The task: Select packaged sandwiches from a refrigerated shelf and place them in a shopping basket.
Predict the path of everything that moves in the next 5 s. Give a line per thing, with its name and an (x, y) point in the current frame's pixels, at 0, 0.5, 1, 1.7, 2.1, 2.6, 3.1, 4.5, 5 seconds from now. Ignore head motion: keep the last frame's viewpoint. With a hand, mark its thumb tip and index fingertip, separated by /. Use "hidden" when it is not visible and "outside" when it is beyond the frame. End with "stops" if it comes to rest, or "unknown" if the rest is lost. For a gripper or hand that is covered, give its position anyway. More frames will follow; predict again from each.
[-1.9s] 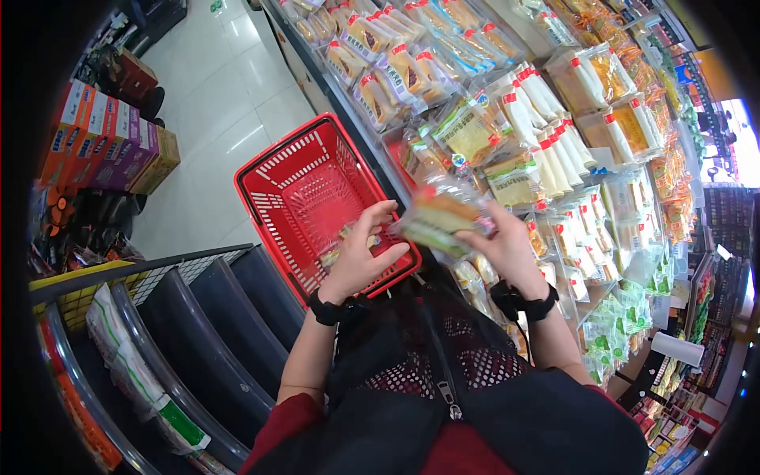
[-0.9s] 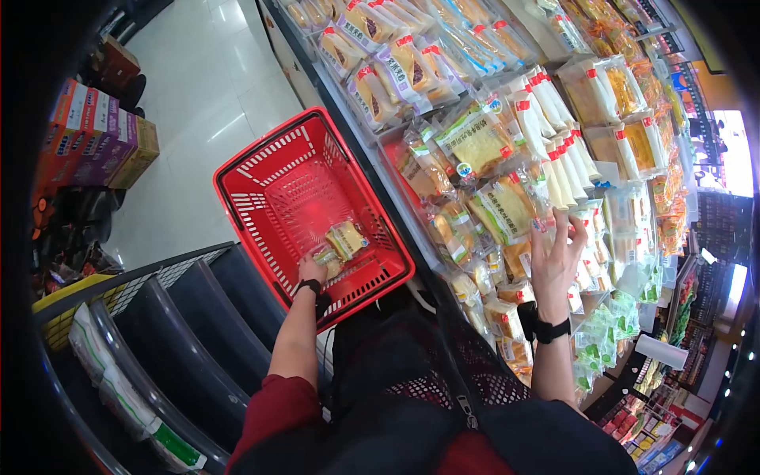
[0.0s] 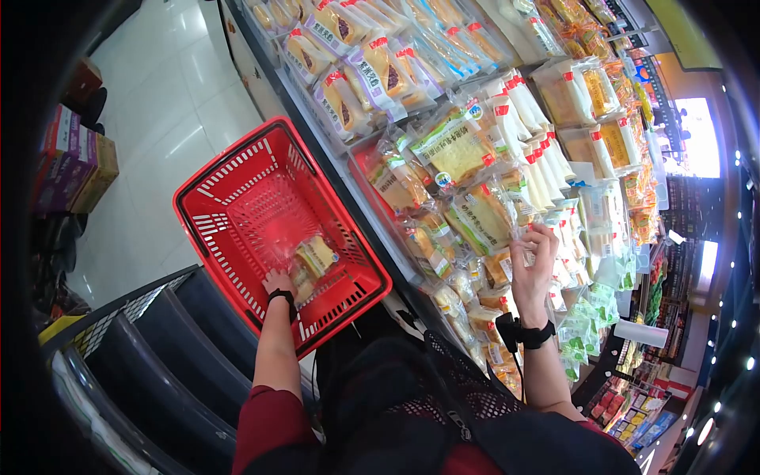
green-label toast bread pack: (297, 279) (284, 290) (363, 308) (430, 197) (394, 174) (390, 174) (400, 176) (411, 178) (411, 178)
left hand: (292, 289)/(280, 272) (286, 294)/(267, 285) (335, 310)/(320, 285) (338, 288)/(316, 258) (336, 296)/(318, 273) (378, 199)/(348, 172) (393, 178)/(364, 148) (300, 265)/(278, 260) (309, 266)/(292, 252)
right hand: (514, 242)/(526, 233) (504, 209)/(494, 191) (459, 281)/(474, 248) (424, 198)/(443, 176) (395, 178)/(406, 144) (402, 193)/(412, 162) (423, 188)/(429, 187) (431, 272)/(430, 260) (430, 285)/(426, 278)

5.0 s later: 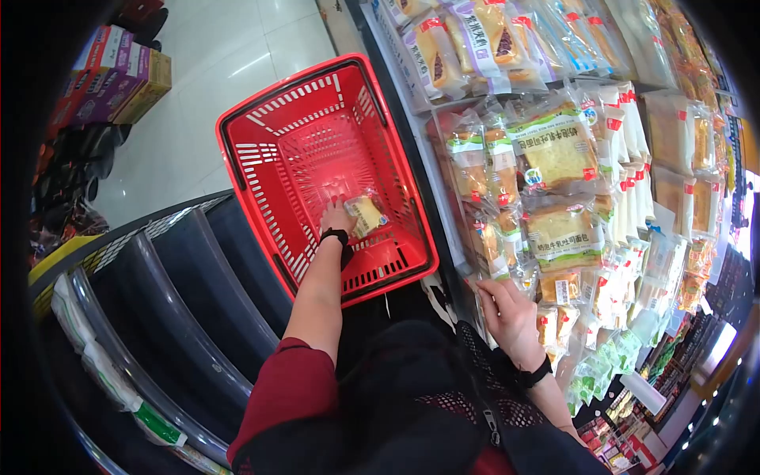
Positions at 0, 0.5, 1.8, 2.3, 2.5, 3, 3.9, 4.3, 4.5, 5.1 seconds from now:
red plastic shopping basket: (327, 176) (327, 176) (327, 176) (327, 176) (327, 176) (327, 176) (330, 177) (326, 171) (326, 178) (341, 207)
green-label toast bread pack: (366, 215) (353, 225) (549, 203) (543, 206) stops
left hand: (354, 220)/(339, 200) (348, 242)/(340, 237) (367, 278)/(361, 260) (349, 276)/(341, 262) (339, 289)/(331, 276) (345, 310)/(343, 283) (340, 308)/(332, 286) (331, 302)/(329, 286) (333, 302)/(333, 291) (346, 333)/(352, 320)
right hand: (483, 292)/(482, 284) (459, 306)/(462, 291) (565, 232)/(592, 206) (521, 313)/(526, 304) (503, 336)/(504, 327) (508, 357)/(509, 350) (556, 360)/(559, 356) (555, 371)/(558, 369) (556, 376)/(559, 376) (622, 314)/(631, 307)

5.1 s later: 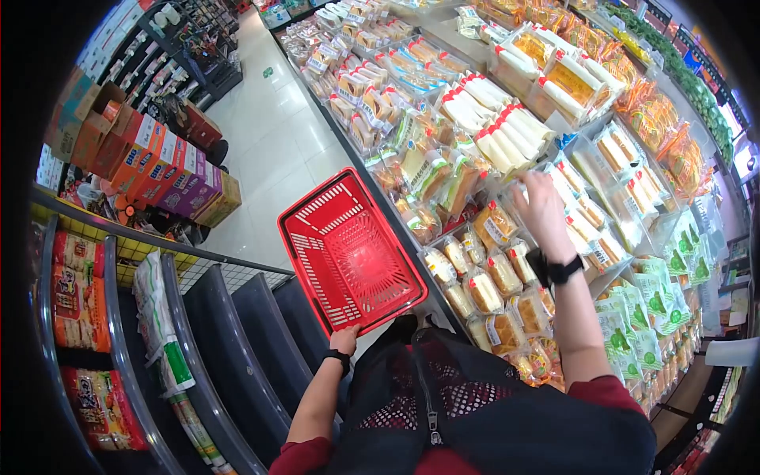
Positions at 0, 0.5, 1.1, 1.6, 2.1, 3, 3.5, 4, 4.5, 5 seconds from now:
yellow sandwich pack with red tab: (494, 152) (498, 141) (358, 275) (358, 288) (381, 298) (365, 265) (365, 265) hidden hidden hidden
yellow sandwich pack with red tab: hidden hidden (464, 144) (493, 146) (497, 137) (355, 284) (371, 282) (378, 278) (378, 278) hidden
yellow sandwich pack with red tab: hidden hidden hidden hidden (496, 141) (496, 141) (498, 143) (457, 114) (352, 269) (371, 286)
yellow sandwich pack with red tab: hidden hidden hidden hidden hidden hidden hidden hidden (483, 124) (508, 142)
left hand: (351, 334)/(358, 326) (360, 327)/(349, 302) (349, 276)/(361, 269) (351, 297)/(347, 286) (372, 304)/(372, 294) (354, 279)/(354, 273) (377, 299)/(374, 295) (375, 274)/(375, 268) (349, 274)/(349, 267) (354, 301)/(354, 293)
right hand: (513, 189)/(520, 179) (509, 149)/(514, 146) (386, 250)/(391, 245) (511, 166)/(520, 158) (528, 139)/(533, 137) (479, 143)/(481, 138) (517, 149)/(522, 140) (505, 122)/(505, 120) (483, 133)/(487, 125) (523, 131)/(528, 128)

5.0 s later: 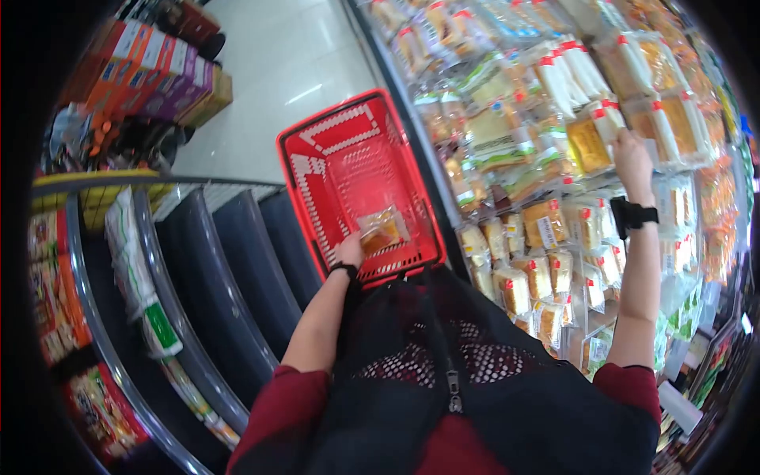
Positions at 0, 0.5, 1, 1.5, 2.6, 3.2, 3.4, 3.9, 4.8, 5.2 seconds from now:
yellow sandwich pack with red tab: (591, 140) (601, 139) (395, 197) (380, 232) hidden hidden hidden hidden hidden hidden
yellow sandwich pack with red tab: hidden hidden (606, 126) (605, 130) (376, 229) (385, 230) (384, 233) (384, 233) (397, 230) hidden
yellow sandwich pack with red tab: hidden hidden hidden hidden (602, 136) (608, 131) (606, 127) (609, 132) (363, 225) (383, 234)
yellow sandwich pack with red tab: (553, 83) (553, 83) (553, 83) (553, 83) (553, 83) (553, 83) (553, 83) (553, 83) (553, 83) (567, 97)
left hand: (359, 246)/(360, 236) (373, 239)/(376, 223) (378, 218)/(397, 193) (367, 245)/(363, 229) (362, 239)/(385, 218) (382, 237)/(389, 227) (376, 239)/(377, 222) (367, 251)/(363, 234) (359, 227)/(355, 217) (368, 246)/(368, 230)
right hand: (613, 140)/(618, 139) (627, 143)/(631, 145) (444, 210)/(444, 201) (617, 148)/(629, 141) (403, 240)/(408, 232) (617, 145)/(626, 140) (611, 135)/(620, 135) (624, 126)/(625, 129) (567, 104)/(574, 97) (588, 101)/(593, 99)

